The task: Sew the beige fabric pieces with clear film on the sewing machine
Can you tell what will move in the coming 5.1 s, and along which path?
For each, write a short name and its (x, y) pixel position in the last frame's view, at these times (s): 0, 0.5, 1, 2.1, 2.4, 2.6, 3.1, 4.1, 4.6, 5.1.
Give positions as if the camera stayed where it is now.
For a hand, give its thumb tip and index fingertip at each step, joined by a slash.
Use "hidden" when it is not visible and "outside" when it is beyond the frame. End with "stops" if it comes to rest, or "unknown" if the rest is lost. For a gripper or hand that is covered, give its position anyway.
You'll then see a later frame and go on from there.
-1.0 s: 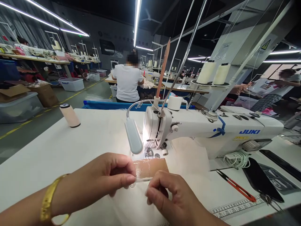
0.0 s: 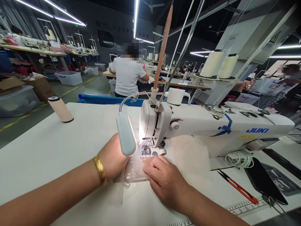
sheer beige fabric piece: (135, 171) (140, 168) (139, 168) (139, 166) (141, 165) (141, 165) (142, 164) (141, 163) stops
left hand: (136, 152)/(133, 156) (136, 164)/(140, 162) (137, 160)/(141, 156) (138, 159)/(140, 164) unknown
right hand: (153, 172)/(147, 179) (155, 174)/(145, 178) (153, 172)/(143, 173) (151, 170)/(141, 168) (149, 169)/(141, 164) (151, 169)/(142, 166) (151, 170)/(144, 172) (151, 171)/(140, 171) (153, 166)/(144, 165) (152, 167)/(143, 164)

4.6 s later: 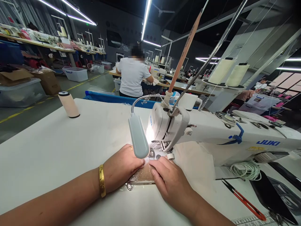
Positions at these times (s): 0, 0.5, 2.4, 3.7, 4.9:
sheer beige fabric piece: hidden hidden (190, 149) (145, 176) (137, 185)
right hand: (157, 169)/(148, 168) (156, 170)/(147, 166) (193, 156)/(187, 156) (186, 178)/(178, 171) (151, 214)/(144, 220)

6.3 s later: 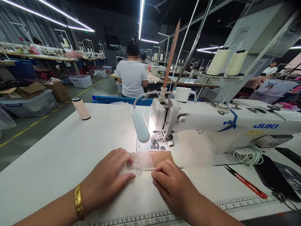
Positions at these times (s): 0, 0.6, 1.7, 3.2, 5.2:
sheer beige fabric piece: (143, 166) (145, 177) (153, 182) (150, 162) (145, 162)
left hand: (132, 168)/(129, 170) (136, 166)/(128, 175) (151, 181)/(145, 185) (150, 155)/(144, 160) (149, 148)/(144, 147)
right hand: (158, 176)/(154, 183) (159, 171)/(162, 178) (160, 182)/(150, 174) (152, 157)/(156, 159) (161, 162)/(154, 166)

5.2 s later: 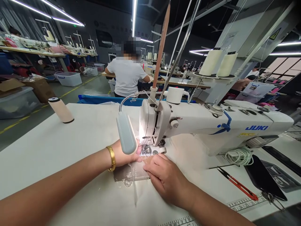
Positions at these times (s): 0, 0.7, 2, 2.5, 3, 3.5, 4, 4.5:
sheer beige fabric piece: (135, 171) (140, 166) (141, 165) (141, 165) (142, 164) (143, 161) (142, 161) (144, 156)
left hand: (141, 154)/(134, 153) (140, 161)/(141, 152) (139, 160)/(142, 161) (138, 160)/(141, 160) unknown
right hand: (153, 170)/(145, 174) (151, 170)/(145, 174) (150, 171)/(143, 170) (150, 171)/(143, 169) (150, 169)/(142, 167) (152, 165)/(144, 166) (152, 166)/(143, 167) (157, 156)/(153, 158)

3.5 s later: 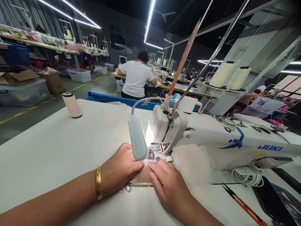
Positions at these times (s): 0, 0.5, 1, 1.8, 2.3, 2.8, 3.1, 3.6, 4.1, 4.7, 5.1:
sheer beige fabric piece: hidden hidden hidden hidden (190, 209) (154, 190) (148, 189) (139, 191) (138, 197) (139, 187) (141, 187)
left hand: (141, 164)/(143, 172) (140, 165)/(144, 173) (140, 156)/(144, 163) (150, 179)/(155, 180) unknown
right hand: (155, 172)/(147, 171) (155, 172)/(146, 172) (162, 162)/(157, 164) (143, 218)/(149, 225) (198, 194)/(190, 190) (183, 178)/(175, 168) (184, 184)/(176, 174) (153, 200)/(154, 210) (158, 183)/(164, 195) (156, 185)/(150, 187) (154, 187)/(148, 188)

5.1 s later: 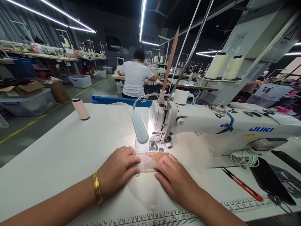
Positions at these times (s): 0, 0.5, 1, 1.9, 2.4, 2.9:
sheer beige fabric piece: (147, 173) (149, 177) (148, 171) (148, 165) (148, 166) (144, 164)
left hand: (139, 165)/(138, 168) (146, 202)/(144, 212) (149, 162)/(141, 168) (149, 153)/(140, 161) (148, 157)/(138, 167) (150, 155)/(142, 154)
right hand: (159, 172)/(153, 173) (158, 172)/(151, 175) (148, 165)/(151, 165) (152, 158)/(155, 161) (152, 161)/(156, 166) (157, 167)/(161, 171)

